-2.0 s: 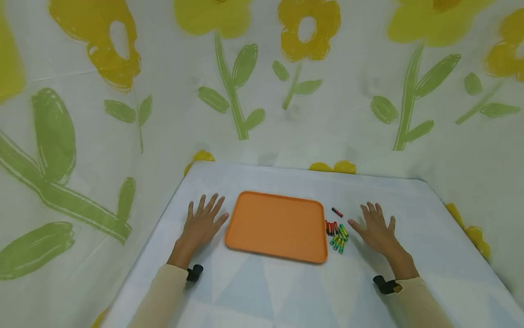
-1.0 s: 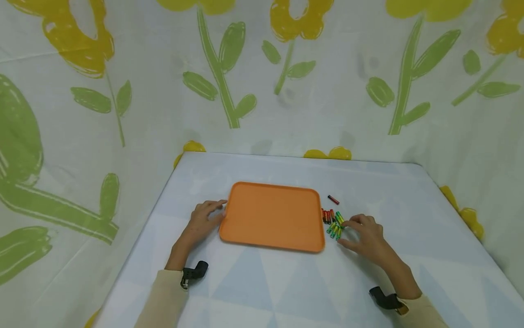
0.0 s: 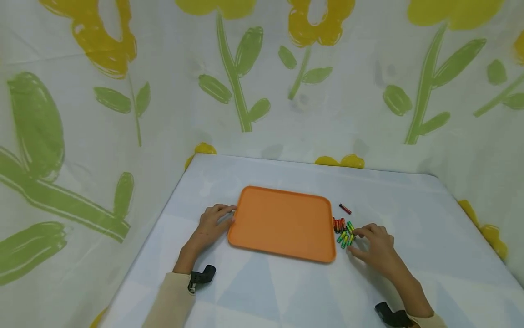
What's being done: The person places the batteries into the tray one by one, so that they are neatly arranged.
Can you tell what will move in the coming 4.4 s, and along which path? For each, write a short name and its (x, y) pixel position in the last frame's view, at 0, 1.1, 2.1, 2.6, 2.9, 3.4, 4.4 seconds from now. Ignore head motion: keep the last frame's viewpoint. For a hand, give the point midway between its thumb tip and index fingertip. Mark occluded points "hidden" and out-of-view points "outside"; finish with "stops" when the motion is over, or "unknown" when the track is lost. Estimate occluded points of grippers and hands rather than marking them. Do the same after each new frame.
green and yellow battery: (350, 242) (293, 226) (266, 223) (255, 222) (248, 221) (240, 218) (238, 216)
right hand: (349, 243) (292, 229) (263, 226) (253, 225) (246, 223) (239, 219) (236, 217)

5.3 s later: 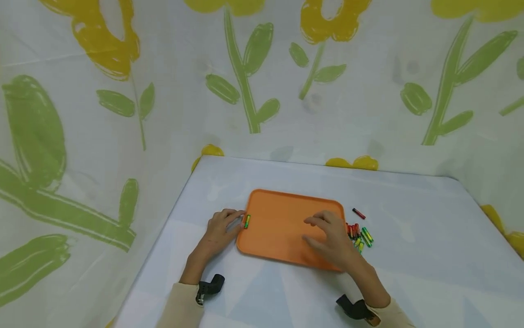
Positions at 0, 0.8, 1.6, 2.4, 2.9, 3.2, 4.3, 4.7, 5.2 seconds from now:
green and yellow battery: (360, 248) (360, 248) (362, 248) (337, 235) (307, 231) (297, 231) (265, 225) (257, 223) (252, 222)
right hand: (302, 233) (354, 244) (362, 251) (335, 239) (306, 235) (295, 235) (263, 229) (255, 228) (250, 225)

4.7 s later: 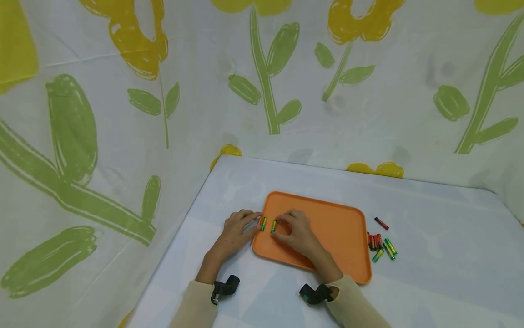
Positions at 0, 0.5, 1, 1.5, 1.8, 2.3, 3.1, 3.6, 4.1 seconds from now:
green and yellow battery: (377, 256) (377, 256) (377, 256) (377, 256) (377, 256) (377, 256) (377, 256) (379, 253) (368, 245)
right hand: (271, 230) (266, 227) (266, 225) (275, 231) (302, 236) (348, 245) (379, 255) (379, 257) (365, 249)

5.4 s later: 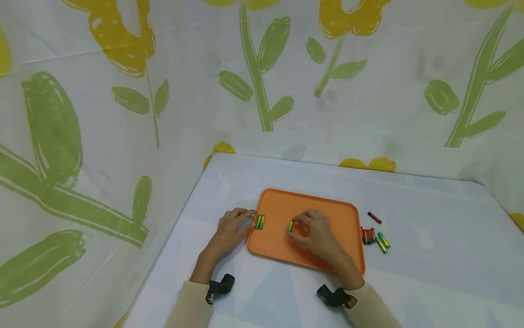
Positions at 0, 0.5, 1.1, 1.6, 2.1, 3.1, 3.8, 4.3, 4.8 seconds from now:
green and yellow battery: (291, 226) (280, 224) (271, 222) stops
right hand: (288, 232) (278, 229) (269, 225) (265, 225) (265, 224) (314, 232) (373, 244) (384, 246) (385, 246)

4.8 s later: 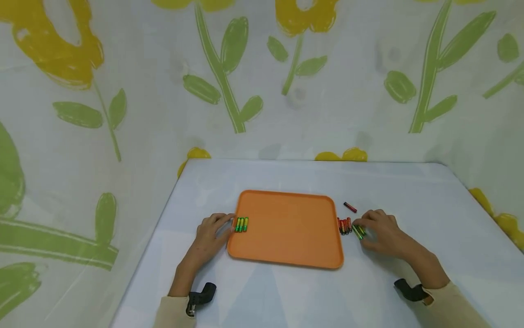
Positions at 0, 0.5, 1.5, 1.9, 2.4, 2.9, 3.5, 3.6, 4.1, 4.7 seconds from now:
green and yellow battery: (358, 232) (348, 230) (297, 230) (285, 229) (270, 226) (261, 225) (254, 223) stops
right hand: (358, 234) (347, 234) (296, 235) (283, 233) (267, 230) (258, 229) (251, 226) (250, 226) (248, 225) (254, 224)

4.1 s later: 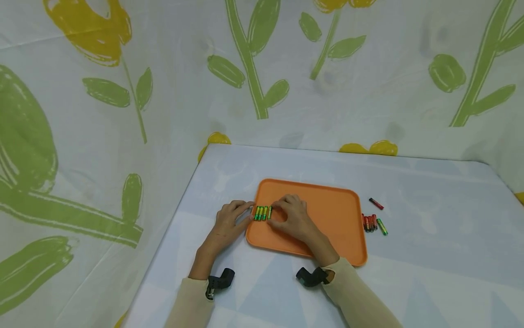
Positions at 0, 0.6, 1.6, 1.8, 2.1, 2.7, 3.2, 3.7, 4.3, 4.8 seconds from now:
green and yellow battery: (382, 226) (382, 226) (382, 226) (382, 226) (383, 226) (383, 224) (353, 221) (323, 222) (292, 218) (284, 214)
right hand: (268, 216) (276, 215) (373, 228) (381, 229) (383, 228) (380, 227) (352, 225) (320, 227) (290, 223) (281, 218)

